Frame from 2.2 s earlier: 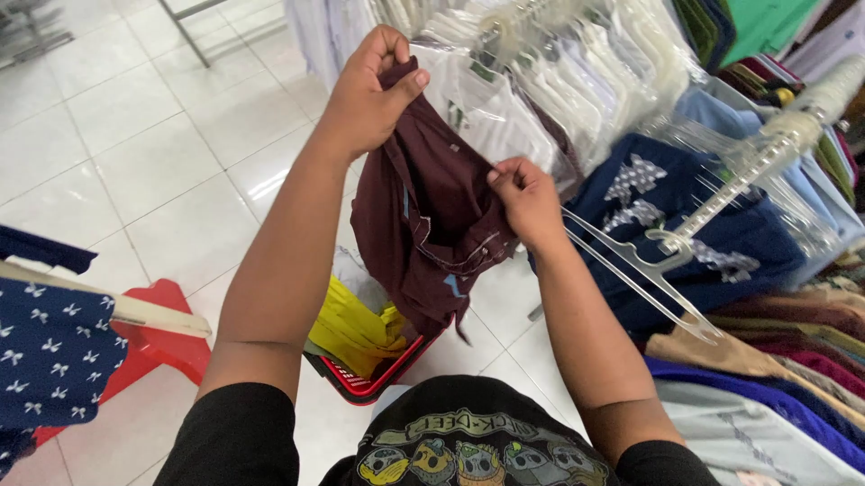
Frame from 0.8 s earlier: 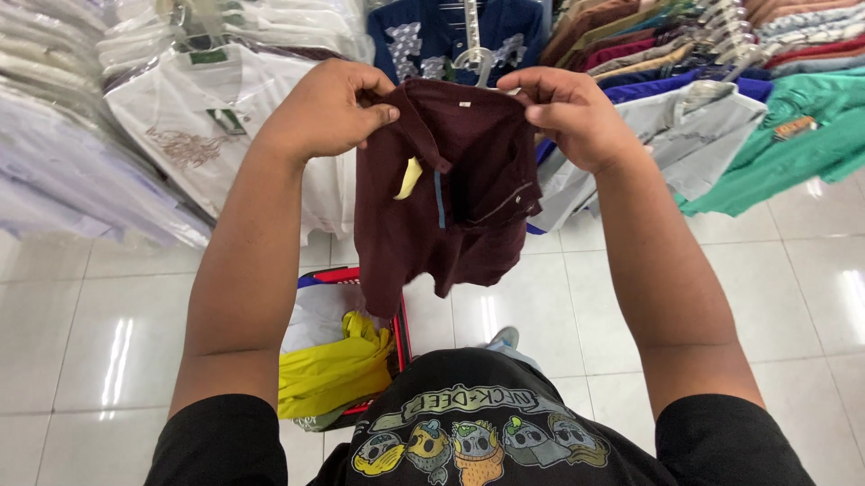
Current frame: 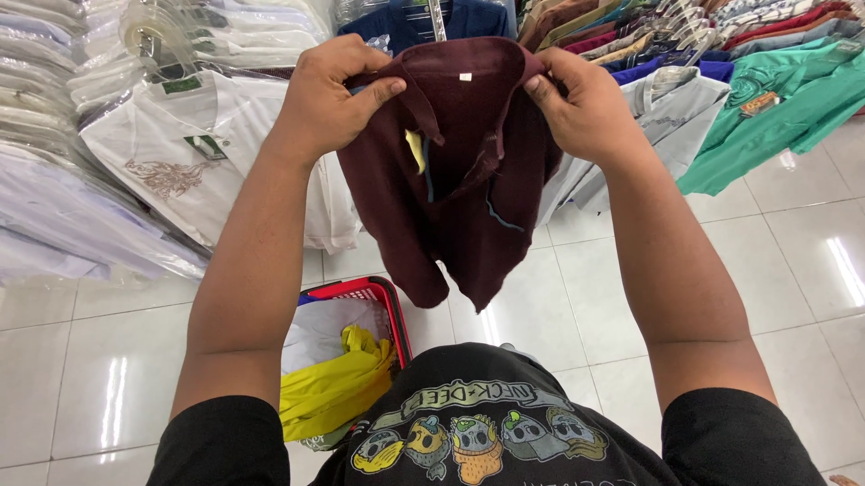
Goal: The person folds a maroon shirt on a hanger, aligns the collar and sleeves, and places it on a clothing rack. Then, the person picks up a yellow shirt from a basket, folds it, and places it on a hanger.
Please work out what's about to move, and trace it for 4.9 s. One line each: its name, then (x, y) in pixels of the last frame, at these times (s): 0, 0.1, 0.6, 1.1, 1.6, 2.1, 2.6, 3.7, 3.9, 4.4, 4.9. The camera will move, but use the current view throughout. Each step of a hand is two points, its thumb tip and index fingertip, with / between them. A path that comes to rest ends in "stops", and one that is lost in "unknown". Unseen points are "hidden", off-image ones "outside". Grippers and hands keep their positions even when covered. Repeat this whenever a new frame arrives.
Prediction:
maroon shirt with blue trim: (450, 169) (443, 165) (434, 158) (421, 152) (428, 162) (410, 156) (432, 163) (356, 110) (362, 98) (358, 73) (402, 94)
clear plastic hanger: hidden hidden hidden (442, 100) (429, 103) (454, 78) (456, 98) (414, 54) (427, 40) (421, 21) (430, 52)
left hand: (403, 82)/(397, 74) (394, 78)/(392, 74) (383, 79)/(384, 93) (397, 85)/(401, 108) (391, 109)/(392, 109) (348, 124)/(357, 129) (411, 99)/(414, 107) (325, 79)/(284, 96) (299, 52)/(299, 75) (312, 36)/outside (395, 55)/(376, 63)
right hand: (530, 79)/(526, 79) (534, 72)/(524, 71) (508, 68)/(514, 67) (470, 83)/(472, 62) (461, 91)/(461, 93) (483, 64)/(484, 68) (478, 88)/(477, 90) (436, 51)/(436, 52) (452, 36)/(453, 26) (441, 16)/(440, 5) (453, 31)/(454, 30)

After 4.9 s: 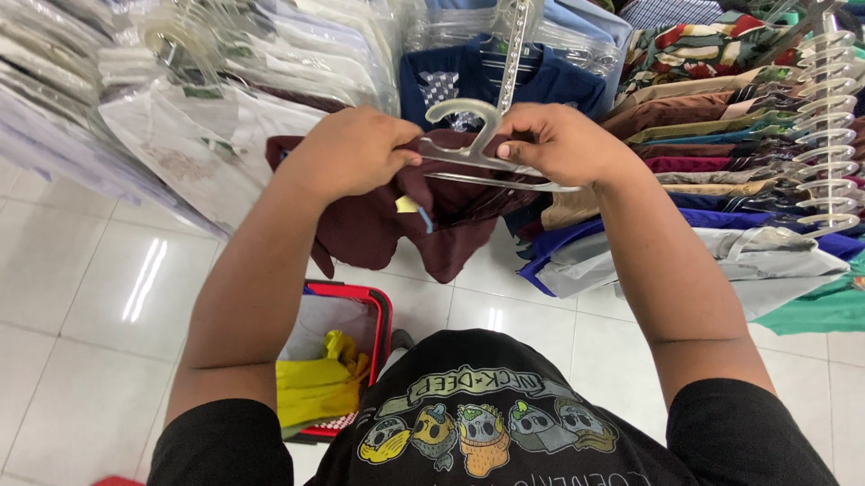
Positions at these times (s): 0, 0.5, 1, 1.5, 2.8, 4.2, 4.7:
maroon shirt with blue trim: (412, 205) (434, 246) (443, 275) (403, 260) (365, 231) (514, 255) (477, 237)
clear plastic hanger: (466, 157) (472, 209) (454, 215) (383, 171) (359, 162) (511, 188) (489, 170)
left hand: (420, 156)/(397, 155) (442, 220)/(419, 225) (426, 232)/(413, 235) (351, 197)/(320, 218) (300, 173)/(259, 172) (505, 204)/(480, 213) (478, 179)/(456, 189)
right hand: (497, 153)/(499, 151) (530, 190)/(535, 197) (566, 215)/(552, 206) (499, 162)/(499, 167) (452, 209)/(449, 183) (550, 210)/(567, 211) (505, 180)/(519, 188)

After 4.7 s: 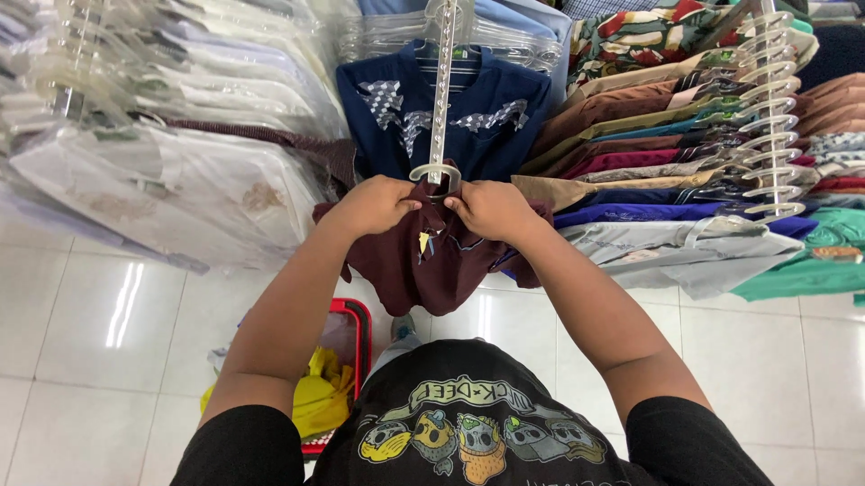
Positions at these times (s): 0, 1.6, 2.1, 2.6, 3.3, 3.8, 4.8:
maroon shirt with blue trim: (432, 251) (432, 223) (441, 231) (440, 229) (407, 347) (442, 341) (462, 337)
left hand: (419, 200)/(398, 212) (334, 419)/(332, 410) unknown
right hand: (447, 198)/(465, 202) (432, 279)/(430, 247) (429, 259)/(445, 239) (453, 279)/(461, 286) (445, 398)/(444, 395) (486, 391)/(491, 379) (509, 383)/(563, 328)

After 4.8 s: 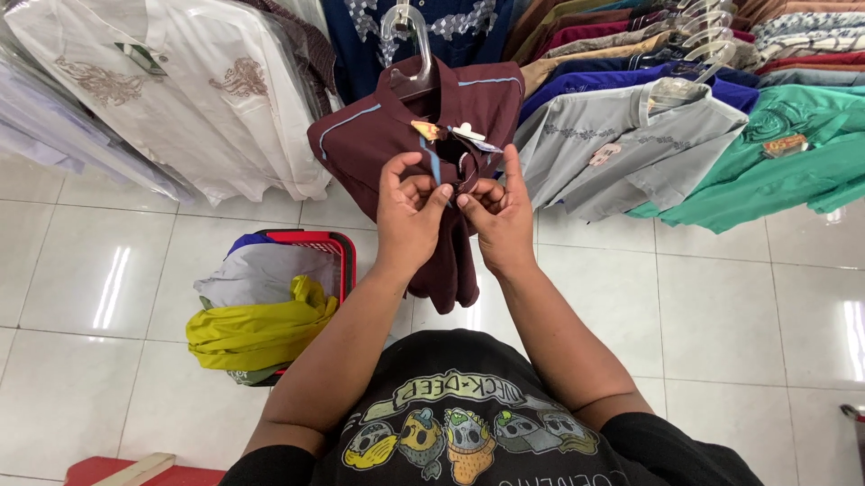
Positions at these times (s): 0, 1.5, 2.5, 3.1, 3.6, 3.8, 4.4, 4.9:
maroon shirt with blue trim: (419, 159) (352, 136) (442, 141) (458, 158) (457, 163) (457, 164) (445, 160) (402, 165)
left hand: (448, 188)/(417, 157) (370, 169)/(363, 156) (485, 179)/(476, 164) (508, 199)/(495, 185) (501, 209)/(496, 198) (494, 210)/(488, 198) (472, 210)/(463, 183) (415, 218)/(409, 189)
right hand: (462, 199)/(511, 150) (375, 189)/(414, 156) (487, 190)/(499, 168) (527, 198)/(524, 185) (530, 198)/(533, 180) (538, 185)/(535, 178) (511, 180)/(489, 179) (439, 223)/(452, 188)

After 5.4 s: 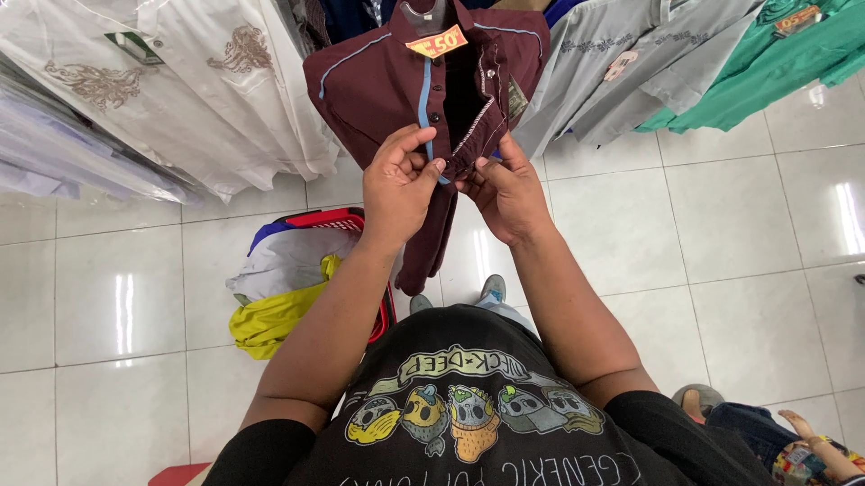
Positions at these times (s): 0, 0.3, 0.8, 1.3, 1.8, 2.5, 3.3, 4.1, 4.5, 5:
maroon shirt with blue trim: (426, 105) (416, 108) (421, 110) (451, 89) (495, 75) (520, 69) (519, 66) (459, 73) (438, 63) (418, 60)
left hand: (440, 163)/(432, 132) (434, 164)/(426, 134) (449, 155)/(445, 124) (493, 129)/(482, 96) (548, 116)/(539, 84) (582, 106)/(574, 76) (582, 105)/(551, 63) (523, 117)/(516, 65) (483, 84)/(476, 63) (453, 81)/(444, 74)
right hand: (474, 161)/(485, 117) (464, 174)/(482, 117) (466, 167)/(486, 99) (502, 137)/(519, 72) (548, 125)/(560, 56) (575, 109)/(585, 36) (568, 94)/(570, 59) (525, 81)/(539, 69) (499, 85)/(497, 75) (466, 94)/(468, 90)

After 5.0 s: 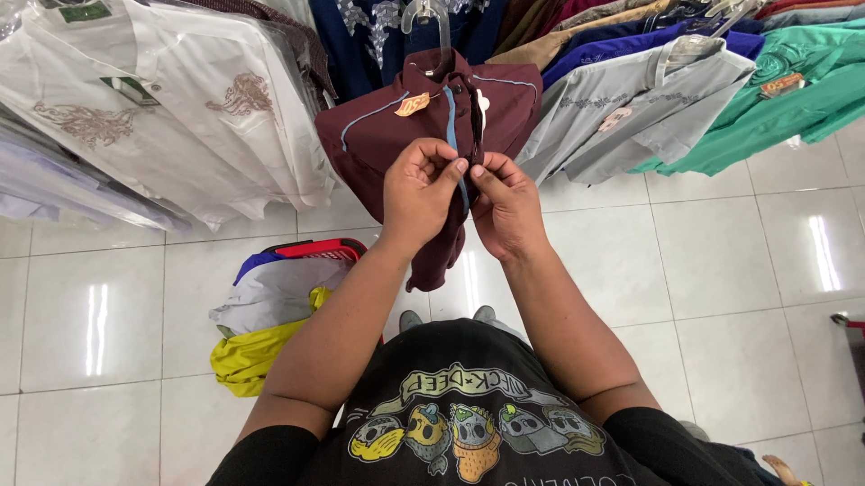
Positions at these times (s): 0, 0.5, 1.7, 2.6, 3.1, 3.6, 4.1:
maroon shirt with blue trim: (427, 135) (412, 140) (465, 133) (491, 127) (496, 117) (478, 111) (460, 118)
left hand: (463, 159)/(454, 152) (456, 160)/(449, 152) (533, 121)/(522, 103) (553, 144)/(550, 112) (569, 150)/(550, 95) (536, 131)/(523, 103) (493, 113)/(470, 91)
right hand: (473, 168)/(475, 163) (469, 170)/(472, 163) (538, 127)/(539, 120) (548, 123)/(546, 87) (546, 111)/(562, 100) (533, 99)/(534, 102) (511, 111)/(513, 105)

